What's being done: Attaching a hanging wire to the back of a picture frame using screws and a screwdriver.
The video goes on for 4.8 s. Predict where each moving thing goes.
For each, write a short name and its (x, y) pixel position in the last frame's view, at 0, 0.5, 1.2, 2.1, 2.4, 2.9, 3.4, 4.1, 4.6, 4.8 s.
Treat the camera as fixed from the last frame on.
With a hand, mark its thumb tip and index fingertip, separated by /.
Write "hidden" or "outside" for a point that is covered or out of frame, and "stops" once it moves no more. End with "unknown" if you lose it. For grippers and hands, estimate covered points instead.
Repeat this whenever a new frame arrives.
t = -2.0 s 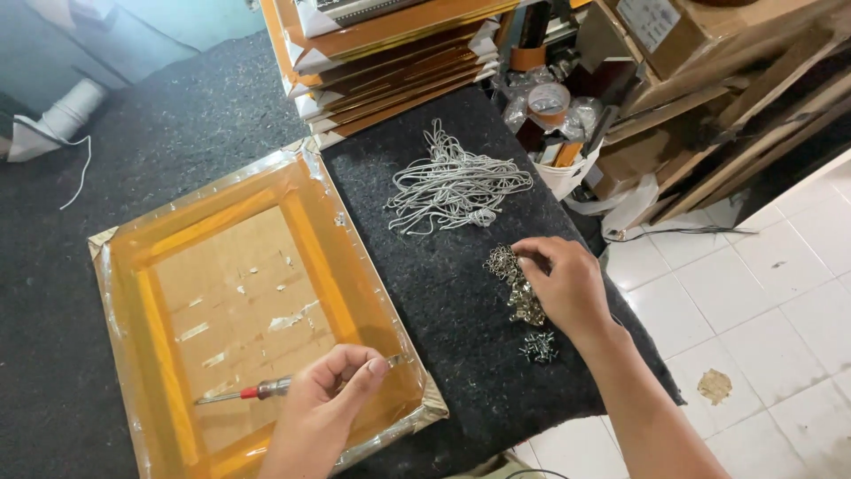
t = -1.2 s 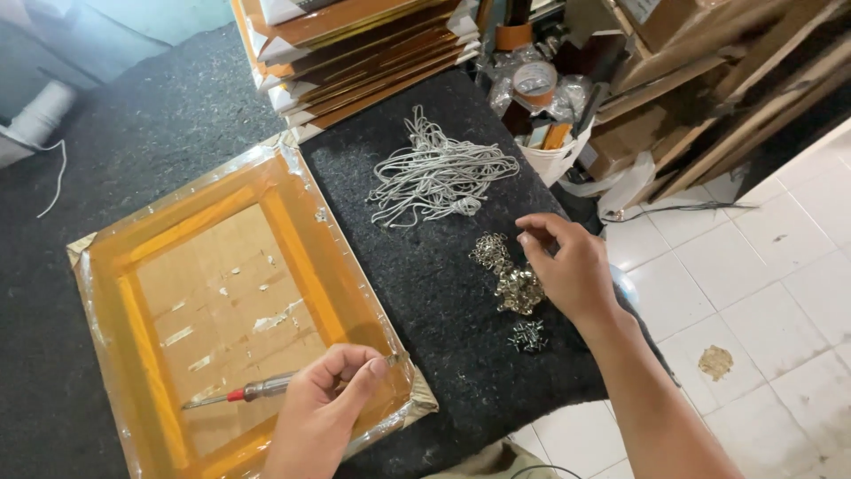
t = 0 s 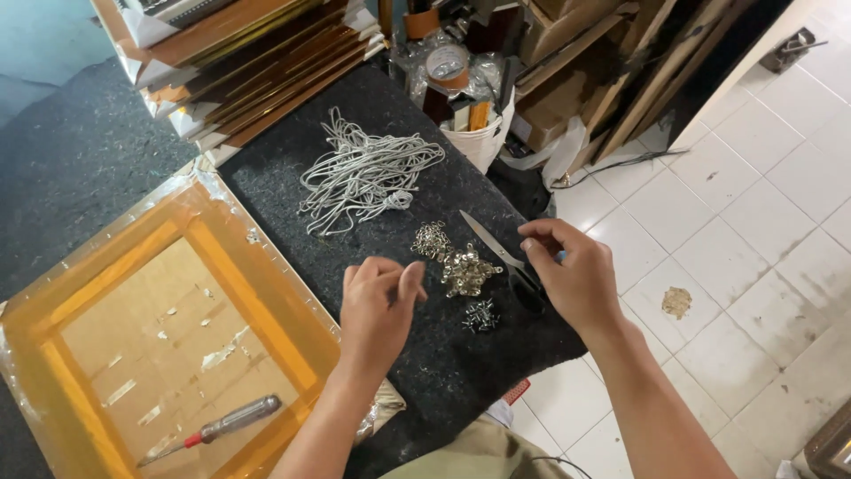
black-framed blue and white abstract painting: (179, 346) (179, 346) (179, 346) (201, 381) (196, 381) (172, 390) (95, 428) outside outside outside
screwdriver with clear and red handle: (210, 432) (219, 427) (192, 469) (369, 327) (341, 319) (341, 319) (341, 319) (341, 319) hidden hidden
left hand: (424, 265)/(422, 298) (133, 478)/(136, 467) outside outside outside outside outside unknown
right hand: (530, 245)/(522, 231) (305, 308)/(300, 307) outside (359, 346)/(366, 312) (312, 373)/(322, 335) (280, 382)/(295, 349) (225, 357)/(234, 330) unknown

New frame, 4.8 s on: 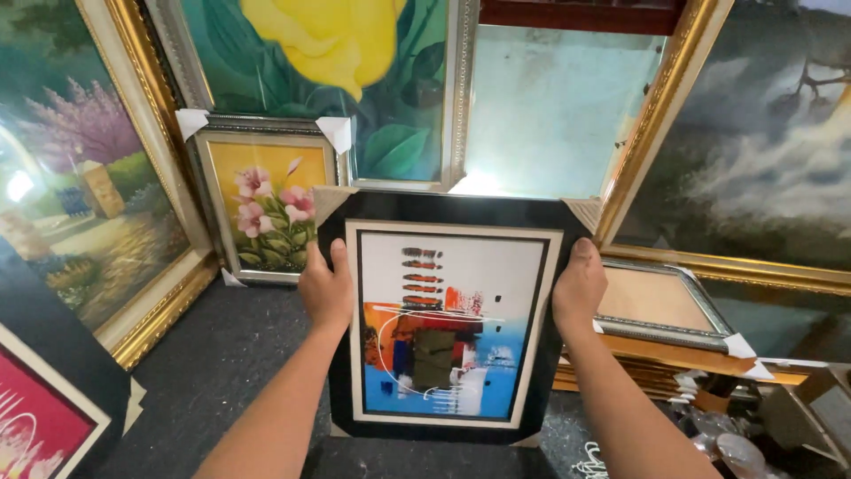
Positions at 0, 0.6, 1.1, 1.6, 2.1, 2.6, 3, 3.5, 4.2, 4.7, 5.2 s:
black-framed blue and white abstract painting: (447, 323) (444, 323) (443, 338) (446, 343) (375, 327) (254, 248) (250, 224) (262, 218) (274, 216) stops
left hand: (333, 242)/(332, 251) (340, 235)/(335, 247) (330, 252)/(325, 251) (339, 357)/(323, 339) (271, 332)/(257, 313) (114, 233)/(114, 227) (141, 203)/(127, 196) (182, 190)/(163, 185) (269, 286)/(248, 285) (294, 415)/(278, 388) outside/(254, 474)
right hand: (584, 242)/(567, 250) (579, 248)/(557, 258) (585, 281)/(566, 283) (539, 346)/(549, 340) (435, 331)/(466, 328) (296, 234)/(334, 235) (300, 199)/(338, 209) (312, 183)/(333, 188) (313, 254)/(348, 250) (353, 395)/(372, 369) outside/(451, 444)

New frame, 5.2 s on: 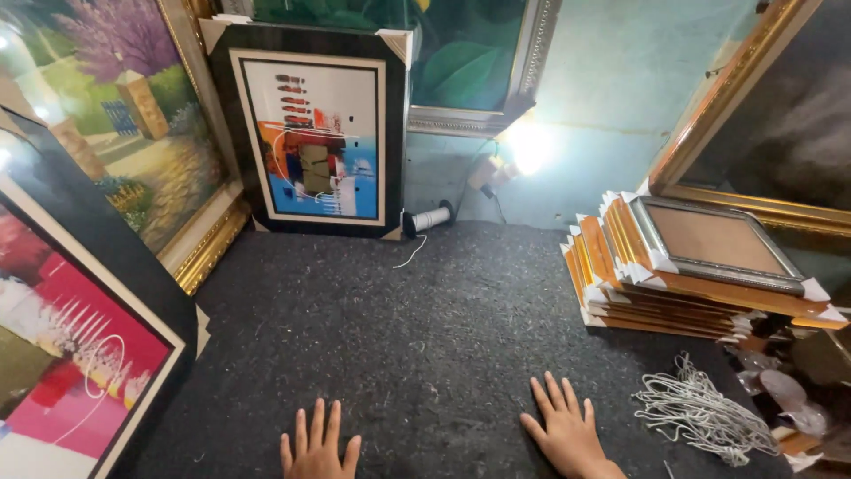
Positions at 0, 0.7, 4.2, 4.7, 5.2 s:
black-framed red and pink abstract painting: (53, 339) (53, 339) (347, 256) (520, 271) (478, 345)
left hand: (358, 433)/(337, 404) (365, 451)/(339, 427) (340, 220)/(303, 206) (520, 281)/(514, 254) (489, 435)/(504, 392)
right hand: (523, 415)/(531, 380) (558, 466)/(551, 432) unknown

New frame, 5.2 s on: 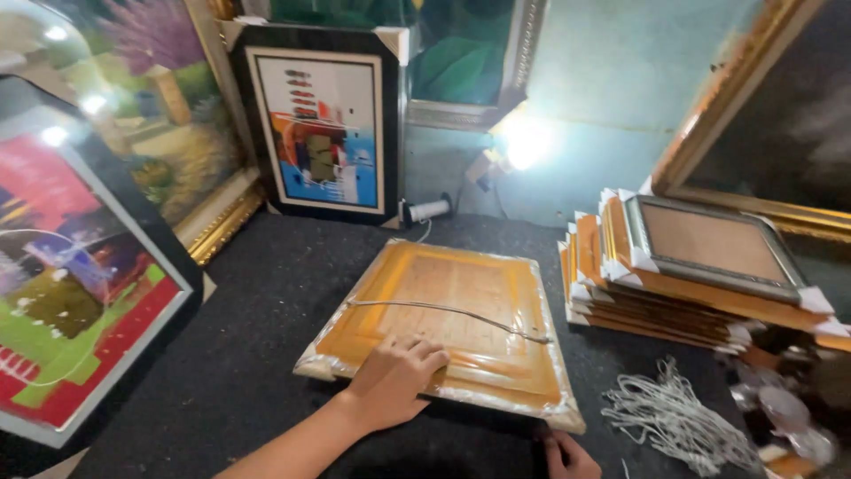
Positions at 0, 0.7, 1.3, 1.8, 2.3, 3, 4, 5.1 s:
black-framed red and pink abstract painting: (445, 326) (437, 354) (435, 367) stops
screwdriver with clear and red handle: hidden outside outside outside (599, 430) (583, 408) (559, 389) (563, 385)
grey hanging cord: (449, 309) (434, 357) (438, 367) (437, 372) (430, 399) stops
left hand: (428, 402)/(444, 363) outside/(432, 437) (491, 467)/(484, 432) (521, 440)/(522, 410) (512, 440)/(521, 419) (512, 445)/(522, 424) (512, 446)/(523, 425) (511, 435)/(501, 433)
right hand: (549, 437)/(541, 434) (523, 461)/(528, 427) outside outside outside/(608, 467) (620, 463)/(605, 450) (580, 396)/(581, 381) (562, 372)/(588, 375)

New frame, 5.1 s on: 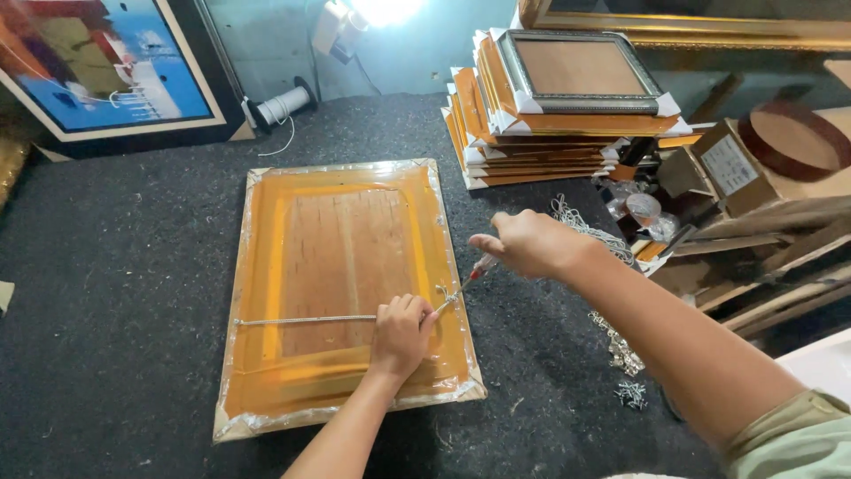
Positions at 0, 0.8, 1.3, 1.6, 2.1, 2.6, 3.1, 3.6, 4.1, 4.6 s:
right hand: (472, 243)/(496, 236) (489, 273)/(468, 254) (481, 261)/(477, 261) (494, 270)/(485, 278) (483, 253)/(480, 245) (506, 271)/(507, 273) (477, 245)/(501, 246) (494, 268)/(483, 267) (472, 244)/(500, 241) (502, 264)/(495, 275)

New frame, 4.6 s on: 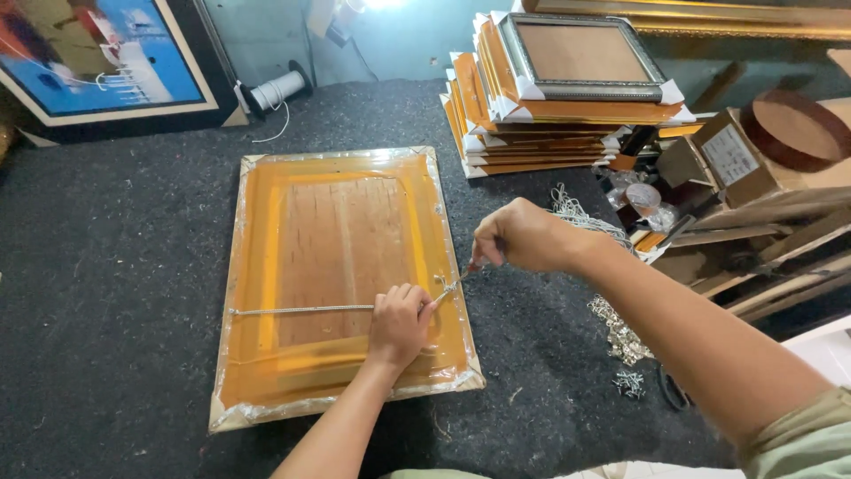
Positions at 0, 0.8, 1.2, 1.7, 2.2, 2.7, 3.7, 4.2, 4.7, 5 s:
right hand: (504, 254)/(498, 266) (503, 250)/(490, 225) (510, 264)/(452, 210) (493, 249)/(486, 231) (483, 276)/(475, 179) (498, 251)/(489, 229) (491, 245)/(487, 223) (515, 264)/(458, 221) (489, 240)/(483, 225) (502, 246)/(496, 256)

